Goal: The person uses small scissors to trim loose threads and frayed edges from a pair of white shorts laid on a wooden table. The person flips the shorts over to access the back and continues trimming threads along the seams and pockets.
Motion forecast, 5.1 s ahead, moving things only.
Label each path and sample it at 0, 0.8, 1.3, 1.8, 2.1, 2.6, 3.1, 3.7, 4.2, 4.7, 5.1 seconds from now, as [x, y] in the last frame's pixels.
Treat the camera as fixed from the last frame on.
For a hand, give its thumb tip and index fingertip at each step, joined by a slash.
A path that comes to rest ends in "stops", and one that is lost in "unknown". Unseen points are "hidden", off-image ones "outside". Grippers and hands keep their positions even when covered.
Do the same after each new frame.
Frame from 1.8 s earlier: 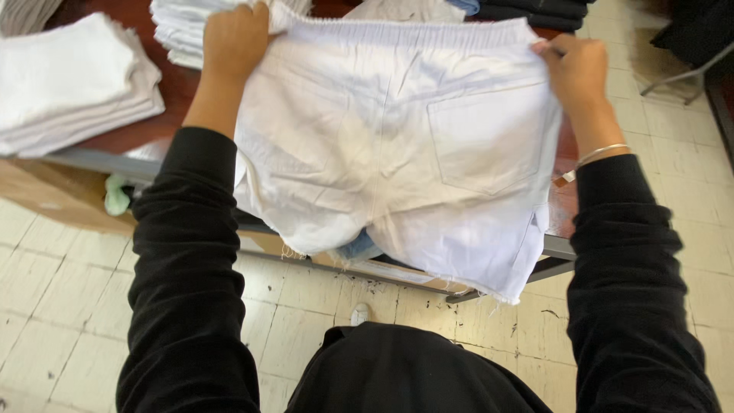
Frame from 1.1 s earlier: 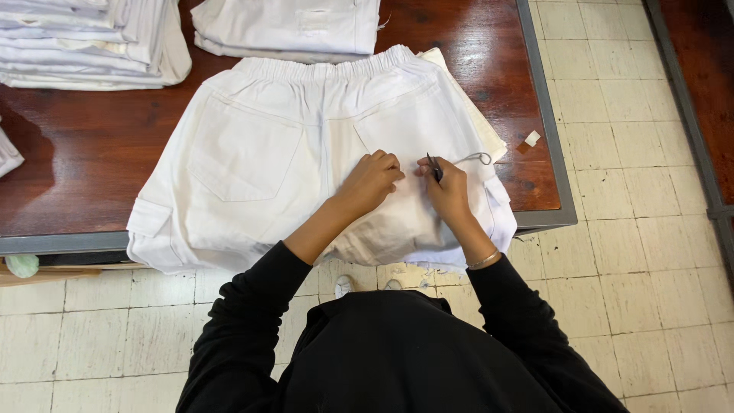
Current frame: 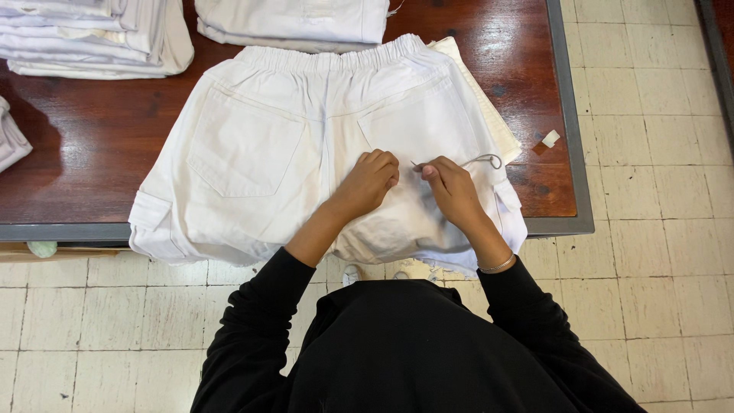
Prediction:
small dark scissors with cord: [427, 168] [407, 181] [407, 182] [422, 169] [422, 169] [425, 166] [434, 158] [523, 176] [519, 182] [521, 164] [555, 186]
left hand: [400, 180]/[393, 182] [399, 177]/[393, 179] [398, 175]/[392, 178] [402, 184]/[395, 184] [391, 176]/[386, 182] [400, 180]/[391, 182] [373, 199]/[364, 203] [250, 278]/[257, 286] [185, 120]/[189, 112] [449, 182]/[449, 184] [498, 183]/[503, 178]
right hand: [426, 163]/[417, 168] [406, 181]/[410, 181] [409, 180]/[411, 180] [424, 169]/[423, 174] [425, 167]/[424, 172] [425, 159]/[427, 176] [441, 151]/[437, 173] [543, 159]/[542, 166] [508, 136]/[498, 129] [531, 178]/[533, 164] [550, 193]/[547, 186]

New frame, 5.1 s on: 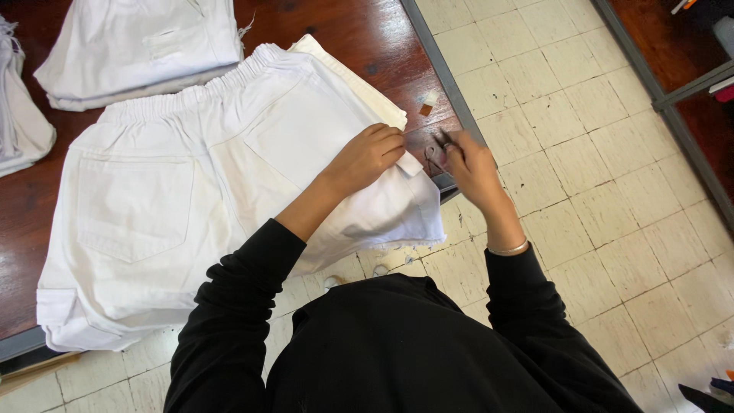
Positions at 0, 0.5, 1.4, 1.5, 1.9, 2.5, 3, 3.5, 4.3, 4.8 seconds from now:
small dark scissors with cord: [445, 141] [428, 144] [405, 159] [405, 160] [428, 163] [421, 173] [403, 158] [412, 150] [475, 190] [457, 201]
left hand: [400, 156]/[403, 150] [395, 144]/[393, 159] [393, 151]/[388, 156] [393, 151]/[388, 155] [391, 148]/[388, 152] [394, 159]/[387, 163] [394, 154]/[385, 159] [386, 154]/[380, 158] [451, 236]/[450, 220] [419, 206]/[418, 203]
right hand: [446, 148]/[443, 143] [411, 148]/[412, 145] [404, 164]/[408, 156] [403, 162]/[408, 156] [416, 163]/[415, 153] [412, 178]/[408, 163] [404, 160]/[403, 153] [410, 153]/[409, 145] [457, 196]/[466, 199] [427, 210]/[453, 215]

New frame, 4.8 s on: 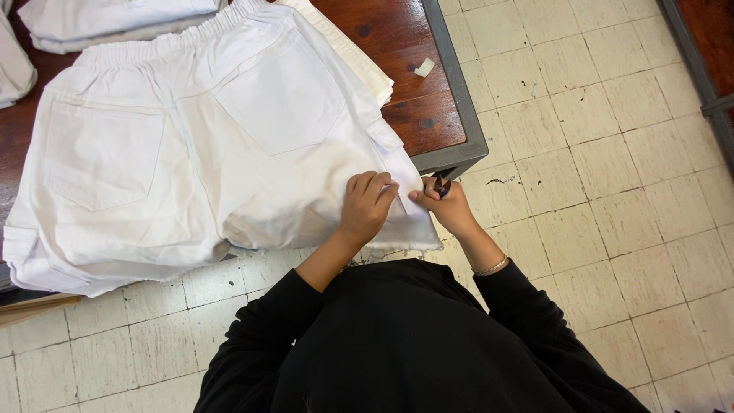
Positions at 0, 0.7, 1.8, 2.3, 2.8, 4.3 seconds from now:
small dark scissors with cord: [440, 187] [446, 177] [404, 192] [417, 187] [436, 192] [434, 190]
left hand: [396, 188]/[396, 185] [402, 184]/[397, 186] [394, 190]/[389, 194] [395, 196]/[391, 198] [401, 199]/[405, 195] [401, 199]/[392, 201]
right hand: [410, 194]/[436, 202] [412, 188]/[441, 194] [406, 196]/[407, 186] [418, 187]/[418, 179] [414, 193]/[429, 201] [423, 190]/[426, 179]

